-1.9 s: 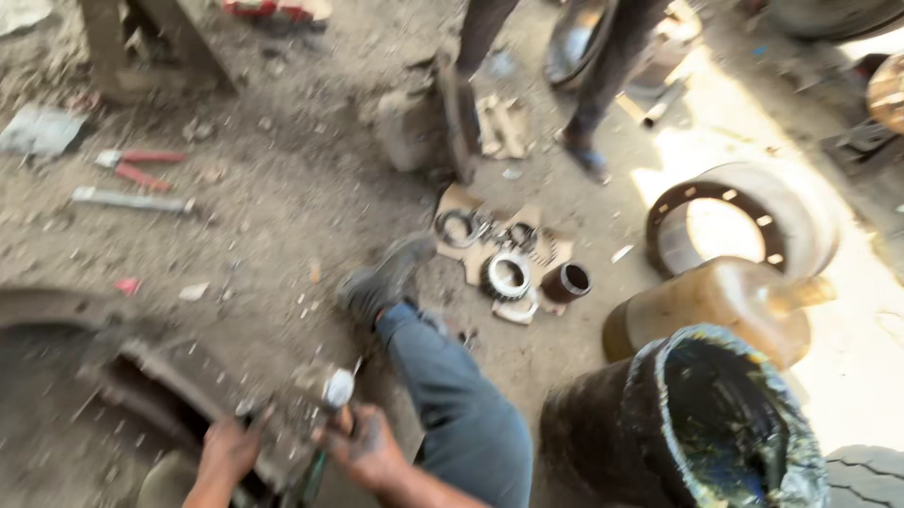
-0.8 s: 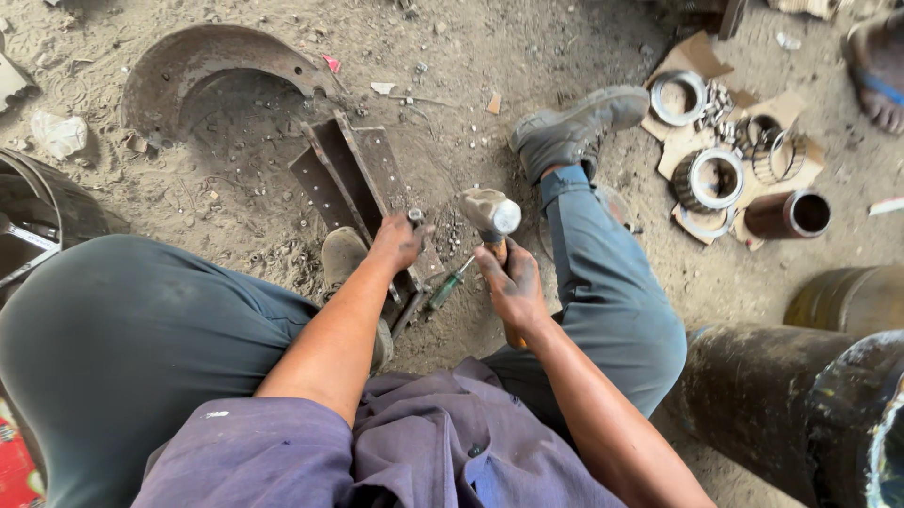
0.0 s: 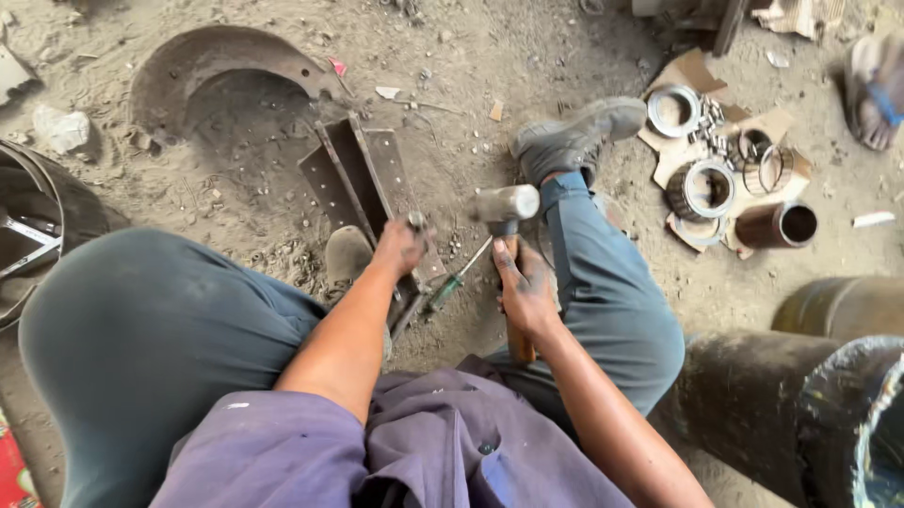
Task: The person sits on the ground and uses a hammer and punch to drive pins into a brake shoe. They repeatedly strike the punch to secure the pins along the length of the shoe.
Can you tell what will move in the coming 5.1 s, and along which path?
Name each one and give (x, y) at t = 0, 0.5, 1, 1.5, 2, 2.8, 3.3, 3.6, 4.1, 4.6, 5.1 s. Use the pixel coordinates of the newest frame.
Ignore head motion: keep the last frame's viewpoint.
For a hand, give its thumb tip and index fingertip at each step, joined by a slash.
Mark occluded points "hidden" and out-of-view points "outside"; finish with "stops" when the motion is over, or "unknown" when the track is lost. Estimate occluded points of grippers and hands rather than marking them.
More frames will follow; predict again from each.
sledge hammer with wooden handle: (508, 237) (509, 248) (511, 246) (498, 240) (491, 235) (502, 213) (490, 246) (517, 254) (496, 250) (494, 267) (490, 269)
steel punch: (415, 223) (428, 226) (427, 226) (426, 221) (429, 223) (430, 231) (377, 172) (386, 194) (356, 172) (348, 169) (347, 211)
left hand: (430, 231)/(418, 226) (446, 242)/(425, 234) (445, 240)/(422, 236) (436, 235)/(419, 235) (430, 240)/(425, 233) (444, 238)/(426, 231) (408, 171)/(393, 164) (407, 193)/(385, 198) (394, 160)/(384, 168) (364, 172)/(359, 186) (367, 213)/(348, 223)
right hand: (501, 254)/(499, 262) (487, 256)/(490, 264) (488, 254)/(494, 264) (477, 249)/(483, 262) (476, 238)/(478, 254) (497, 219)/(491, 241) (472, 255)/(468, 266) (497, 255)/(502, 268) (478, 256)/(458, 256) (474, 281)/(489, 287) (469, 276)/(481, 283)

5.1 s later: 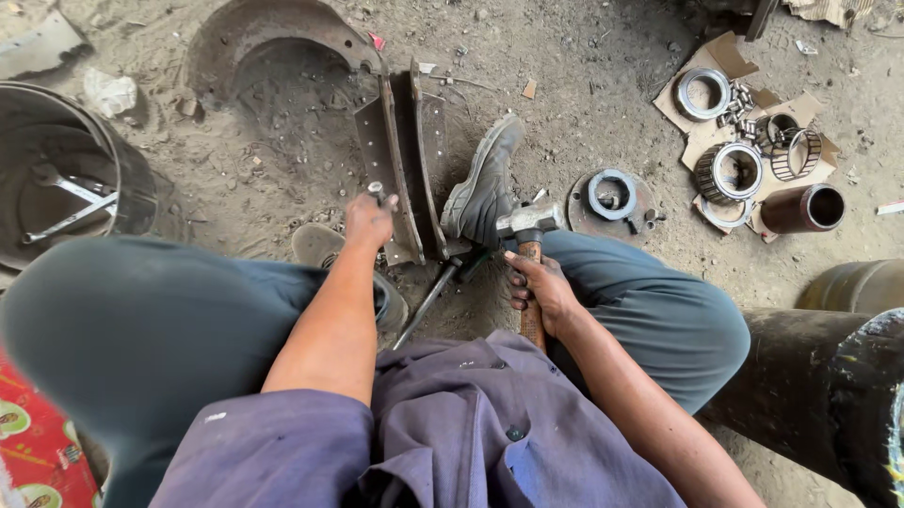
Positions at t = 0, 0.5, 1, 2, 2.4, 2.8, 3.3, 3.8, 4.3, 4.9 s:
sledge hammer with wooden handle: (530, 250) (520, 253) (524, 253) (505, 44) (430, 205) (450, 4) (403, 155) (390, 148) stops
steel punch: (376, 190) (362, 194) (362, 189) (384, 200) (387, 214) (388, 216) (374, 213) stops
left hand: (397, 193)/(377, 203) (382, 198)/(367, 211) (381, 194)/(366, 206) (401, 208)/(386, 208) (403, 227)/(401, 218) (388, 231)/(387, 220) (391, 221)/(380, 223) stops
right hand: (508, 257)/(520, 265) (500, 261)/(514, 269) (505, 258)/(517, 265) (504, 98)/(498, 138) (414, 205)/(431, 228) (484, 25)/(448, 68) (396, 176)/(394, 198) (387, 160)/(387, 186) (385, 166)/(388, 191) (386, 171)/(389, 193)

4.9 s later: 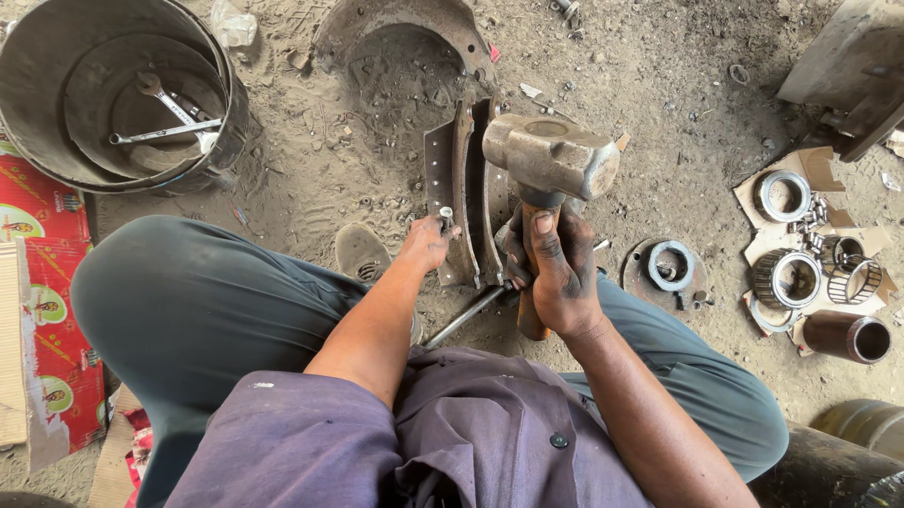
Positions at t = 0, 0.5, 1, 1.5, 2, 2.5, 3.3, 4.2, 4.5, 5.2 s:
sledge hammer with wooden handle: (542, 195) (554, 181) (473, 233) (567, 208) (561, 273) (557, 266) (557, 196) (688, 76) (477, 245) (466, 249)
steel punch: (445, 216) (443, 214) (448, 236) (436, 216) (429, 216) (412, 217) (444, 228) (441, 235) stops
left hand: (457, 229)/(444, 224) (454, 230)/(436, 220) (461, 232)/(453, 228) (452, 225)/(435, 218) (442, 226)/(427, 229) (432, 233)/(419, 230) (456, 232)/(446, 234) (454, 239)/(447, 250) stops
right hand: (543, 214)/(519, 227) (557, 202)/(522, 204) (464, 240)/(480, 247) (550, 226)/(547, 242) (540, 282)/(544, 291) (523, 319)/(506, 293) (566, 213)/(546, 218) (647, 182)/(589, 184) (482, 261)/(484, 255) (490, 256)/(498, 262)

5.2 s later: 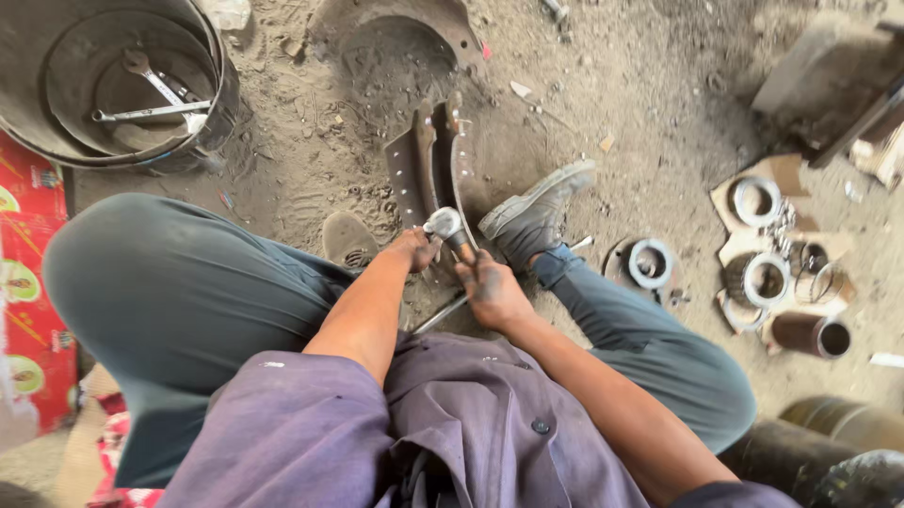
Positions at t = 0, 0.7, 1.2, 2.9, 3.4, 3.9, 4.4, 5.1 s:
sledge hammer with wooden handle: (458, 244) (560, 259) (528, 270) hidden hidden (525, 223) (530, 248) (535, 263)
steel punch: (431, 234) (415, 211) (358, 190) hidden hidden hidden (408, 136) (403, 177)
rusty double-ribbed brake shoe: (432, 176) (430, 195) (451, 195) stops
left hand: (450, 239)/(438, 248) (441, 215)/(419, 225) (374, 178)/(359, 182) unknown
right hand: (481, 252)/(488, 259) (537, 274)/(540, 279) (510, 283)/(516, 288) unknown

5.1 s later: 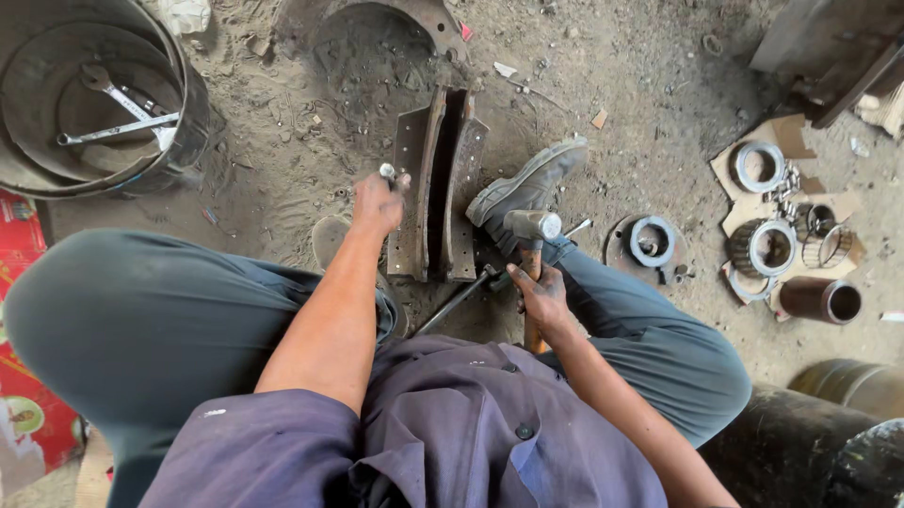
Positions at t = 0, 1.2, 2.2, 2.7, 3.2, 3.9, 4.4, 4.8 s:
sledge hammer with wooden handle: (533, 254) (716, 105) (527, 255) (519, 258) (514, 256) (453, 174) (519, 235) (543, 253)
steel punch: (387, 174) (419, 188) (381, 179) (383, 178) (385, 178) (419, 168) (372, 165) (376, 168)
left hand: (406, 178)/(392, 187) (421, 204)/(417, 186) (396, 178)/(388, 178) (397, 181)/(388, 182) (399, 182)/(390, 185) (402, 183)/(405, 166) (387, 158)/(379, 169) (388, 169)/(384, 172)
right hand: (510, 266)/(518, 279) (781, 163)/(727, 131) (506, 277)/(516, 281) (500, 278)/(508, 276) (497, 276)/(501, 275) (447, 171)/(459, 182) (515, 248)/(511, 265) (524, 260)/(528, 269)

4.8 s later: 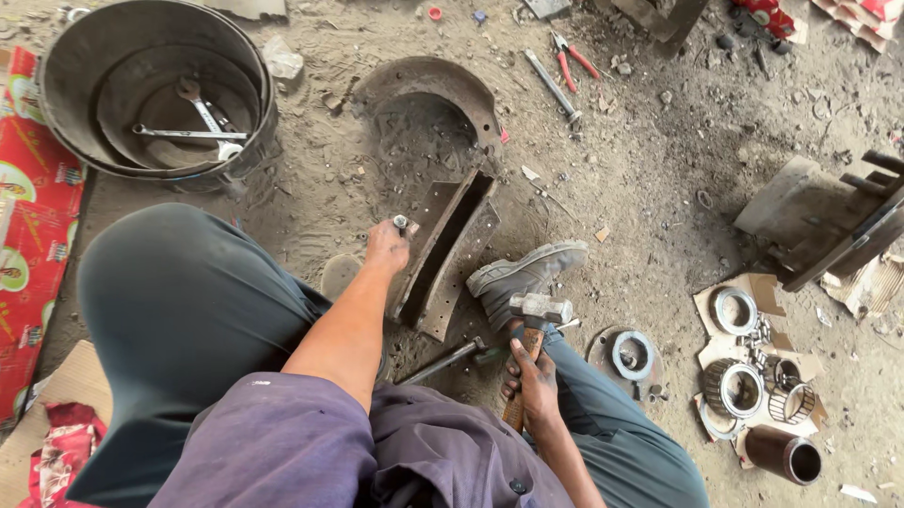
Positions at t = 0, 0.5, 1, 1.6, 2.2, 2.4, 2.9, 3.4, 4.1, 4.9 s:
sledge hammer with wooden handle: (533, 339) (523, 325) (533, 196) (513, 308) (518, 332) (512, 332) (614, 215) (490, 240) (518, 330) (520, 307)
steel punch: (400, 224) (401, 224) (423, 223) (416, 201) (401, 207) (403, 209) (426, 212) (433, 216) (409, 200) (415, 206)
left hand: (410, 228)/(405, 230) (410, 228)/(408, 228) (412, 231)/(418, 220) (416, 211)/(413, 213) (414, 214)/(405, 213) (417, 213)/(404, 212) (425, 209)/(428, 209) (425, 230)/(437, 206) (422, 207)/(411, 208) (420, 210)/(418, 207)
right hand: (514, 341)/(515, 351) (509, 329)/(510, 341) (504, 221)/(495, 219) (500, 322)/(496, 324) (503, 337)/(504, 348) (497, 337)/(499, 347) (582, 242)/(565, 233) (479, 243)/(483, 251) (505, 336)/(504, 347) (517, 311)/(507, 321)

